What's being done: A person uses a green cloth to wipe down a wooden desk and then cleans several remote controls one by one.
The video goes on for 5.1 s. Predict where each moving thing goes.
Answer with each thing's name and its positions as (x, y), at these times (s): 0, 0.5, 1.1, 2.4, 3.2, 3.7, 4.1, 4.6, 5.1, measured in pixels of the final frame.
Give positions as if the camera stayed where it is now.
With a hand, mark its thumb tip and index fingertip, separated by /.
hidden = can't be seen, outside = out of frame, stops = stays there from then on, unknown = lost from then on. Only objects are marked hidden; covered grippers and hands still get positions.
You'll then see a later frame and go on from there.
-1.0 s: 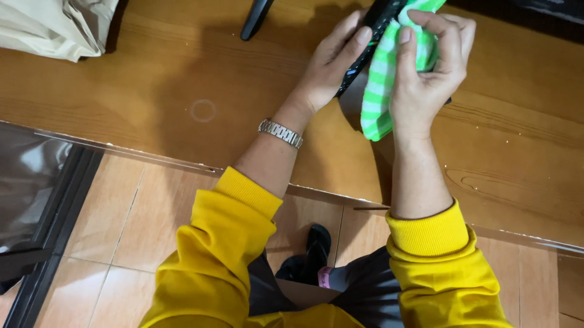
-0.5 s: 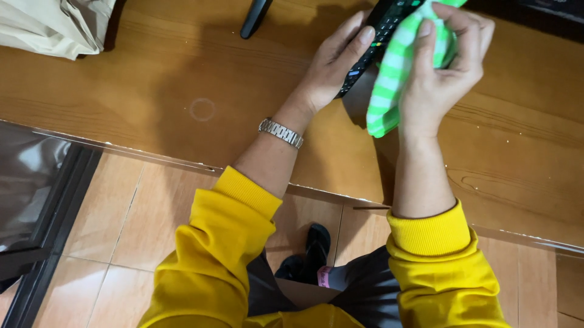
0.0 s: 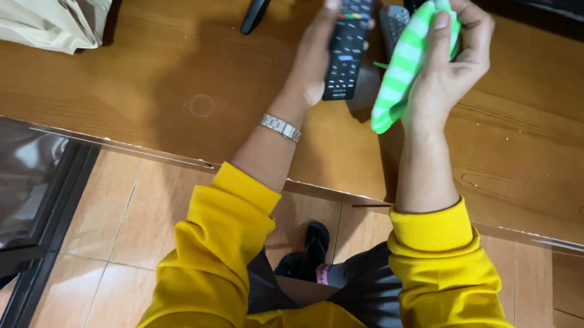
green and white striped cloth: (406, 64) (335, 70) (442, 61) (386, 87) (435, 118) (568, 194) (419, 147) (530, 186) (467, 152)
black remote with blue button: (348, 44) (314, 24) (325, 42) (318, 34) (318, 41) stops
black remote with white buttons: hidden (448, 43) (448, 43) (385, 68) (385, 87) stops
left hand: (333, 3)/(358, 7) outside/(317, 4) (334, 18)/(321, 20) (324, 14)/outside (296, 30)/(298, 7) (358, 157)/(378, 145) (369, 144)/(396, 129) (424, 175)/(438, 145) (422, 168)/(425, 136)
right hand: (445, 13)/(444, 7) (321, 74)/(337, 16) (461, 30)/(490, 12) (381, 83)/(400, 51) (423, 130)/(439, 109) (552, 183)/(579, 171) (400, 161)/(420, 132) (520, 199)/(531, 188) (434, 174)/(450, 153)

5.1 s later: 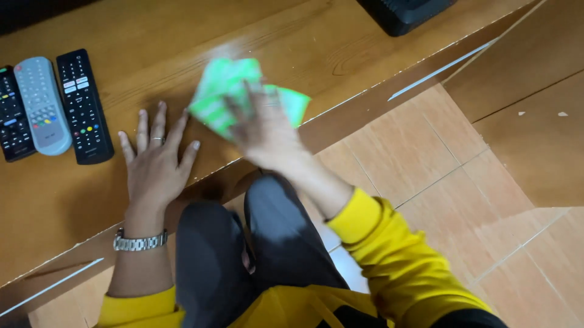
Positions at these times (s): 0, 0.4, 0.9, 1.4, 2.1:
green and white striped cloth: (239, 96) (285, 19) (213, 89) (298, 118) (344, 211)
left hand: (196, 142)/(186, 114) (198, 144)/(181, 109) (195, 151)/(182, 118) (194, 149)/(182, 116) (216, 139)/(201, 103)
right hand: (231, 131)/(230, 106) (264, 50)/(268, 17) (199, 128)/(195, 91) (298, 145)/(294, 123) (365, 208)/(360, 201)

